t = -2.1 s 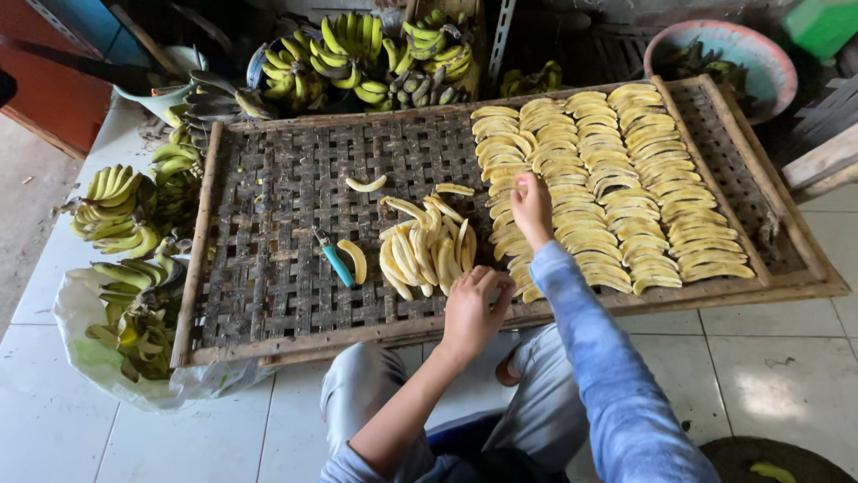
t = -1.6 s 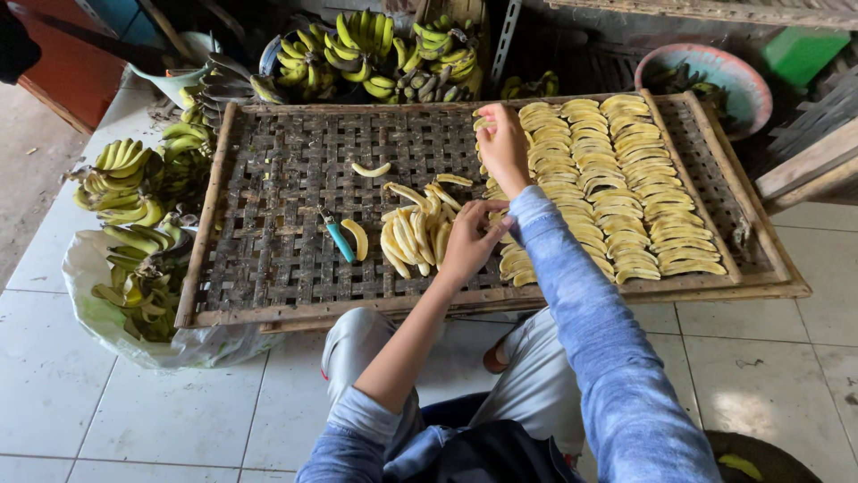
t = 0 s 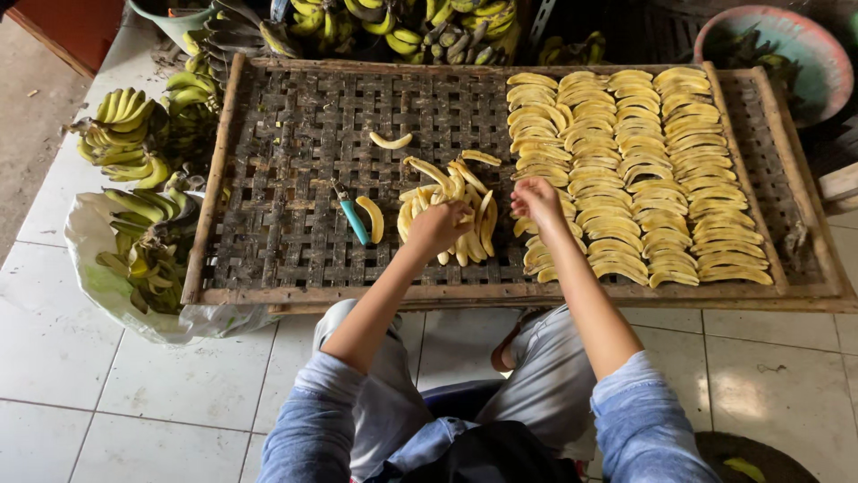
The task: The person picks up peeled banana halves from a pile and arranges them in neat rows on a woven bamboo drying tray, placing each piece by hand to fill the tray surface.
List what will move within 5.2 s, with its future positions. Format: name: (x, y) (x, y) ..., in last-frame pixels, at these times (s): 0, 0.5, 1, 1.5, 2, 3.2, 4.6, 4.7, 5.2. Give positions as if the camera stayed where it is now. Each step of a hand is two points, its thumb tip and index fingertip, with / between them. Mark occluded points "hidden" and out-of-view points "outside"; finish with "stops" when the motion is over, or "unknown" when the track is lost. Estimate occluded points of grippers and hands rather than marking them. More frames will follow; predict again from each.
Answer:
bunch of peeled banana halves: (452, 199) (451, 205) (460, 213) (471, 208) (468, 200) (440, 196) (465, 211) (466, 210) (460, 207)
short straight banana half: (480, 157) (480, 157) (480, 157) (480, 157) (480, 157) (485, 171) (506, 302) (506, 302) (499, 297)
left hand: (474, 225)/(470, 210) (456, 219)/(456, 206) (466, 218)/(463, 208) (468, 195)/(466, 199) (469, 204)/(482, 212) (463, 204)/(452, 207) (479, 218)/(474, 218) (482, 219)/(477, 221) (471, 214)/(472, 215)
right hand: (511, 182)/(513, 180) (462, 255)/(483, 214) (468, 260)/(486, 211) (490, 221)/(499, 188) (476, 220)/(488, 203) (487, 184)/(495, 169) (504, 274)/(501, 282) (510, 246)/(504, 257) (518, 308)/(519, 300)

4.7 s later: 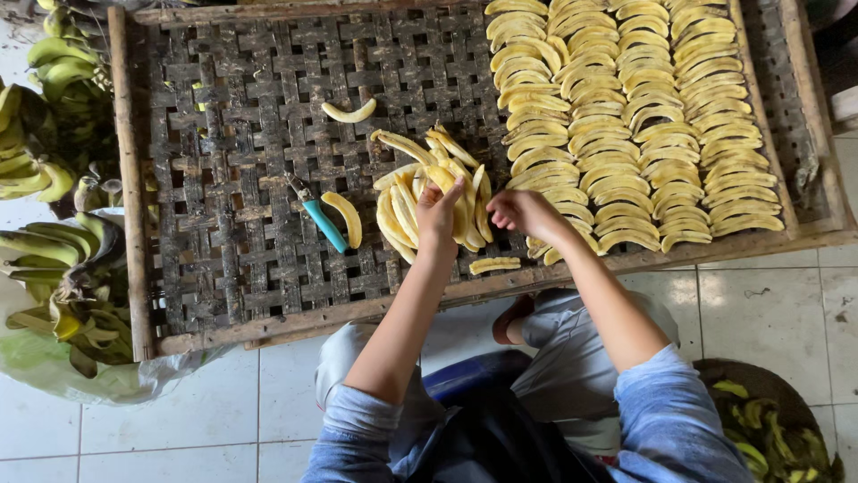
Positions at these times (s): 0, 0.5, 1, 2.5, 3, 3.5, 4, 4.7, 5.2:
bunch of peeled banana halves: (444, 182) (435, 179) (449, 183) (443, 190) (429, 201) (423, 203) (428, 198) (402, 181) (416, 184)
curved banana half: hidden hidden hidden hidden hidden hidden (511, 191) (496, 201) (505, 188)
left hand: (459, 180)/(454, 183) (447, 176)/(447, 177) (465, 184)/(461, 185) (465, 179)/(461, 179) (427, 172)/(426, 174) (425, 171)/(422, 172) (424, 162)/(432, 162) (392, 147)/(397, 152) (411, 151)/(414, 154)
right hand: (492, 204)/(487, 215) (506, 268)/(506, 258) (496, 201)/(490, 199) (489, 258)/(493, 250) (462, 245)/(482, 182) (485, 224)/(497, 169) (509, 192)/(492, 167) (474, 183)/(485, 173) (495, 186)/(495, 179)

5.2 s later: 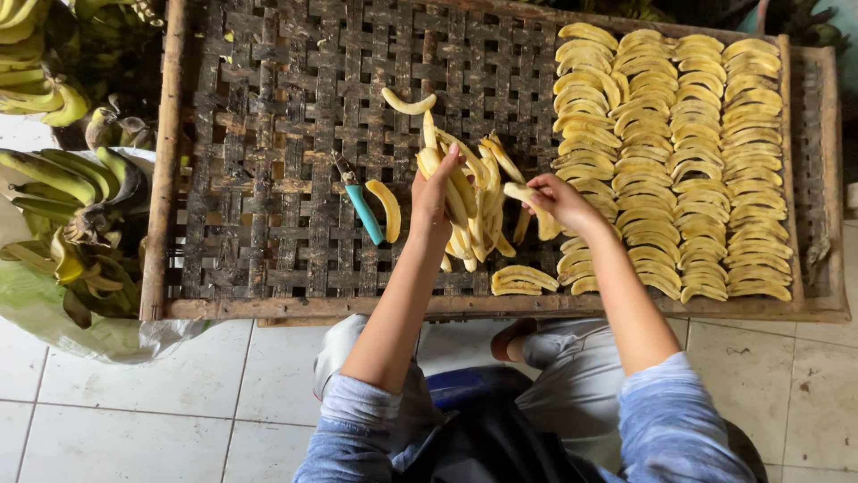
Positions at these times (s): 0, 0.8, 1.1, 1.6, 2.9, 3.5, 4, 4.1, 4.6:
bunch of peeled banana halves: (449, 181) (459, 185) (458, 184) (459, 185) (448, 175) (478, 166) (498, 183) (474, 170) (400, 154)
curved banana half: (534, 204) (524, 260) stops
slender banana half: hidden hidden hidden hidden (521, 248) (568, 154) hidden hidden hidden
left hand: (454, 147)/(452, 151) (463, 155)/(463, 157) (466, 154)/(466, 158) (467, 155)/(466, 160) (410, 140)/(457, 146) (407, 138)/(477, 115) (494, 152)/(504, 134) (463, 137)/(476, 120) (372, 121)/(379, 108)
right hand: (522, 199)/(521, 192) (509, 235)/(515, 229) (512, 201)/(534, 178) (506, 204)/(525, 195) (526, 256)/(524, 241) (572, 147)/(570, 138) (570, 152)/(568, 146) (556, 164)/(553, 158) (475, 217)/(493, 186)

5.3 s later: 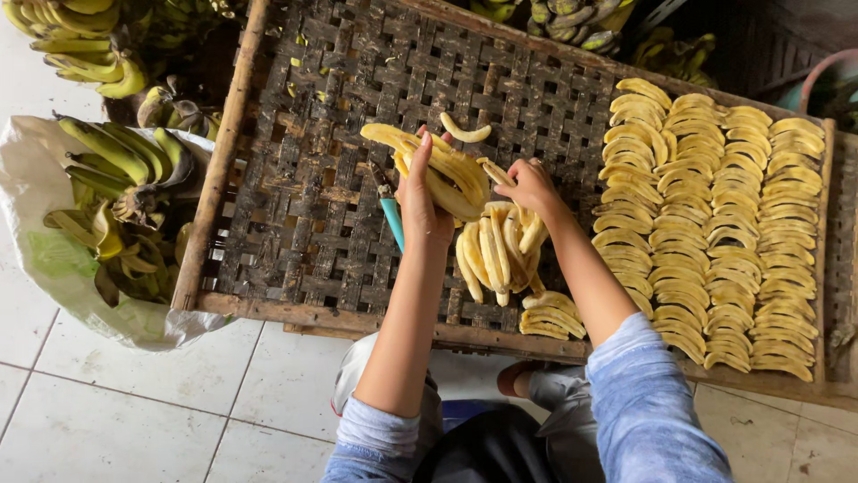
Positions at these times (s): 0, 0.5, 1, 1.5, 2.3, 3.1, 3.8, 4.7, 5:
bunch of peeled banana halves: (442, 172) (438, 169) (447, 170) (501, 200) (482, 182) (479, 175) (484, 191) (479, 196) (417, 176)
long thin banana half: (496, 172) (493, 189) (549, 280) hidden hidden hidden hidden hidden hidden
left hand: (424, 142)/(422, 128) (419, 136)/(418, 124) (431, 137)/(433, 123) (498, 174)/(502, 171) (482, 159)/(486, 161) (476, 154)/(471, 144) (508, 183)/(497, 175) (485, 166)/(486, 166) (405, 141)/(407, 135)
right hand: (493, 189)/(509, 176) (483, 197)/(491, 189) (557, 283)/(551, 282) (524, 191)/(527, 177) (526, 218)/(514, 236) (513, 128)/(503, 129) (548, 266)/(542, 262) (536, 225)/(534, 224) (498, 231)/(494, 211)

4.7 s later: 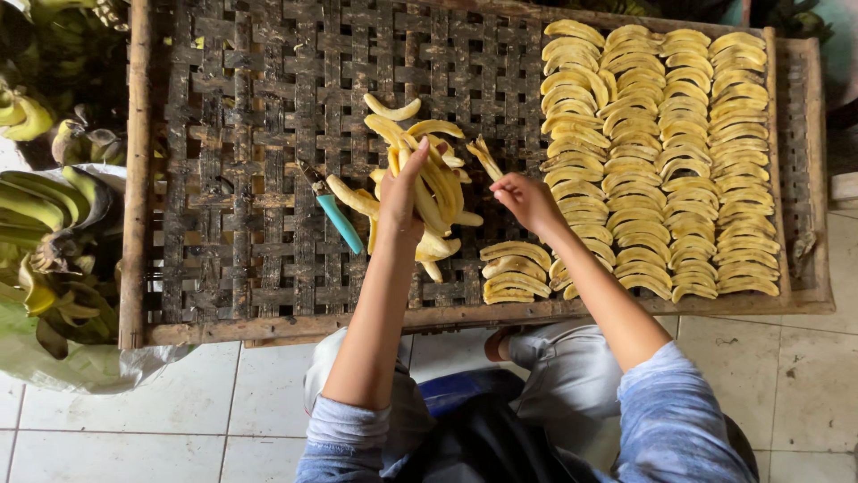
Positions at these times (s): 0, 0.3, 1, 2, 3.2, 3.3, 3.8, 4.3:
bunch of peeled banana halves: (426, 177) (358, 168) (370, 168) (371, 170) (384, 168) stops
arched banana half: hidden hidden (456, 219) (500, 238) stops
pale banana half: hidden hidden hidden hidden (486, 195) (498, 190) (517, 223) hidden
left hand: (424, 145)/(428, 144) (335, 135)/(341, 128) (344, 135)/(350, 127) (344, 135)/(351, 127) (361, 134)/(364, 129) stops
right hand: (496, 193)/(495, 193) (457, 208)/(449, 188) (422, 201)/(418, 172) (495, 237)/(492, 231) (506, 185)/(503, 184) (526, 188)/(520, 183) (522, 222)/(521, 215) (475, 225)/(477, 204)

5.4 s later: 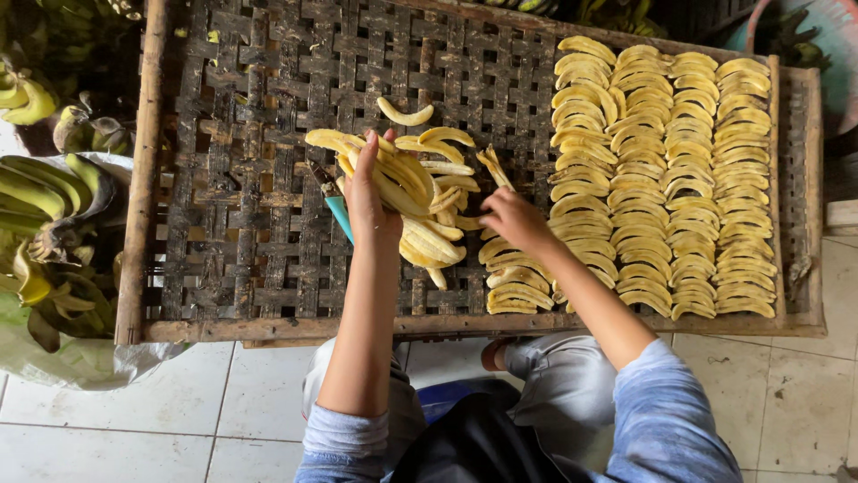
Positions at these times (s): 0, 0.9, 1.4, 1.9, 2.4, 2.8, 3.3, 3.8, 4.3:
bunch of peeled banana halves: (390, 172) (392, 172) (392, 174) (354, 171) (364, 173) (369, 170) (366, 170) (360, 170) (370, 175)
flat banana half: (471, 223) (507, 216) (498, 218) (514, 220) stops
long pale banana half: hidden hidden hidden hidden hidden (435, 213) (512, 196) (518, 207) (518, 207)
banana half with ragged tip: (495, 168) (495, 168) (495, 168) (495, 168) (495, 168) (495, 168) (495, 168) (495, 168) (501, 151)
left hand: (370, 137)/(376, 132) (372, 138)/(377, 134) (367, 137)/(376, 133) (315, 142)/(324, 134) (331, 144)/(334, 140) (339, 139)/(339, 137) (337, 138)/(340, 133) (332, 142)/(332, 135) (340, 140)/(341, 135)
right hand: (480, 218)/(486, 209) (521, 214)/(518, 210) (508, 216)/(498, 210) (405, 210)/(406, 196) (374, 197)/(359, 169) (410, 212)/(409, 194) (531, 190)/(533, 182) (547, 207)/(540, 196) (505, 168)/(510, 153)

